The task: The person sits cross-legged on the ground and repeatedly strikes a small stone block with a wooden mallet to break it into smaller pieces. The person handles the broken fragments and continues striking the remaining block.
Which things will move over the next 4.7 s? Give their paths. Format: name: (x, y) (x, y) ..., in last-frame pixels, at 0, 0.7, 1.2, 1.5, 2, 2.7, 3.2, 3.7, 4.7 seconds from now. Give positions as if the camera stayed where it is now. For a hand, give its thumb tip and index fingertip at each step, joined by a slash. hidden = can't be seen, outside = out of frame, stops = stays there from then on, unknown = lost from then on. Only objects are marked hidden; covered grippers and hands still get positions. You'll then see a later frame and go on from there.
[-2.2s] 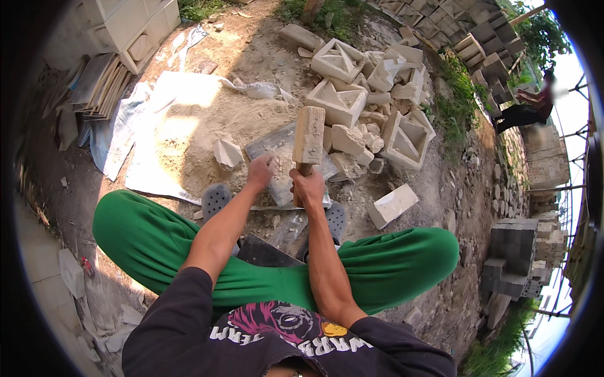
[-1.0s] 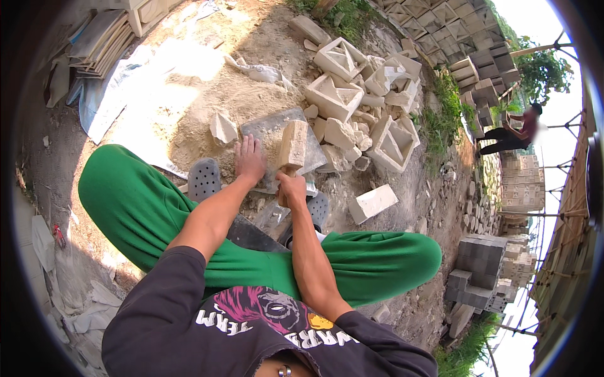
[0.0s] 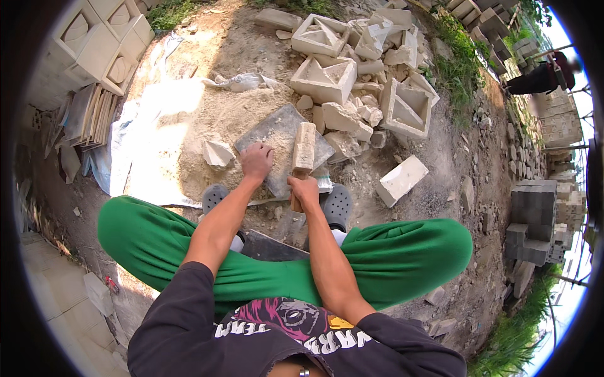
wooden mallet: (304, 150) (304, 149) (304, 148) (305, 148) (300, 145) (286, 140) (283, 150) (306, 152) (271, 148)
left hand: (273, 152)/(270, 151) (277, 148)/(272, 147) (271, 146)/(268, 143) (274, 153)/(271, 151) (267, 151)/(266, 151) (254, 154)/(252, 150) (254, 151)/(252, 146) (263, 148)/(262, 146) (253, 154)/(253, 148)
right hand: (290, 180)/(293, 186) (289, 179)/(293, 185) (290, 178)/(295, 183) (291, 178)/(295, 183) (290, 177)/(296, 180) (279, 174)/(285, 177) (280, 183)/(289, 187) (294, 184)/(296, 189) (270, 179)/(278, 180)

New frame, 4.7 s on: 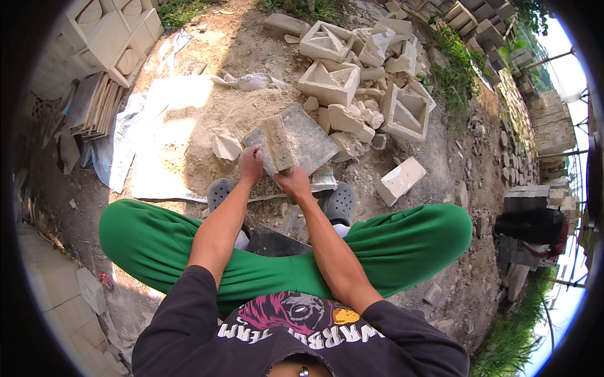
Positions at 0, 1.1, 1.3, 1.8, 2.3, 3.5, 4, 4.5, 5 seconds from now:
wooden mallet: (278, 145) (306, 142) (318, 145) stops
left hand: (259, 151)/(259, 146) (264, 157)/(262, 150) (270, 157)/(268, 151) (271, 152)/(268, 150) (284, 167)/(278, 154) (282, 132)/(280, 121) (273, 134)/(275, 135) (267, 152)/(266, 151) (264, 152)/(264, 147)
right hand: (276, 175)/(284, 176) (293, 174)/(296, 181) (299, 172)/(302, 177) stops

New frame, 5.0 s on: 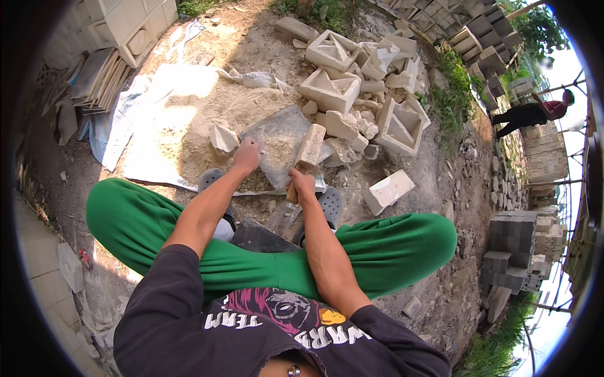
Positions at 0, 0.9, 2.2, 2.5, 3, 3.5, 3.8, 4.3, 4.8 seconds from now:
wooden mallet: (310, 149) (282, 140) (308, 149) (307, 149) (305, 149) (305, 148) (307, 149) (307, 148) (299, 147)
left hand: (260, 149)/(260, 143) (259, 148)/(259, 147) (282, 166)/(280, 150) (257, 140)/(259, 127) (263, 153)/(269, 145) (285, 152)/(287, 140) (286, 154)/(288, 150) (278, 144)/(282, 138) (270, 158)/(264, 144)
right hand: (290, 172)/(291, 177) (272, 173)/(276, 178) (288, 174)/(290, 179) (289, 176)/(290, 182) (286, 177)/(287, 184) (287, 175)/(287, 182) (289, 176)/(290, 182) (289, 174)/(290, 180) (282, 172)/(283, 181)

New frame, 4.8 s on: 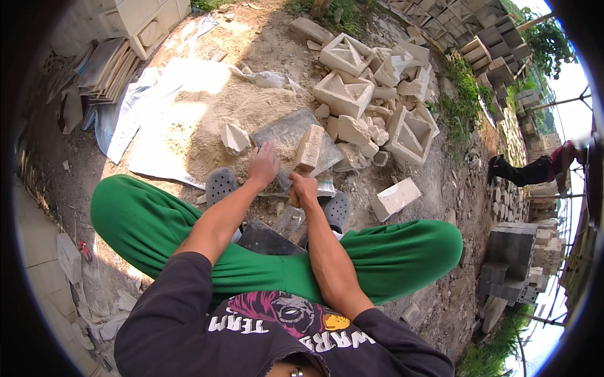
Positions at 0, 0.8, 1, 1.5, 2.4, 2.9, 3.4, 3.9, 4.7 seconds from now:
wooden mallet: (309, 150) (319, 151) (318, 151) (316, 152) (318, 151) (305, 149) (301, 147) (293, 146) (316, 135)
left hand: (279, 160)/(274, 145) (289, 165)/(283, 146) (290, 161)/(290, 147) (288, 153)/(291, 151) (272, 149)/(274, 142) (281, 164)/(280, 159) (279, 166)/(278, 152) (265, 162)/(257, 151) (278, 168)/(284, 179)
right hand: (291, 175)/(292, 183) (299, 175)/(299, 181) (297, 176)/(298, 181) (296, 175)/(296, 181) (299, 174)/(301, 180) (292, 177)/(297, 182) (289, 177)/(293, 180) (283, 177)/(289, 183) (300, 165)/(303, 171)

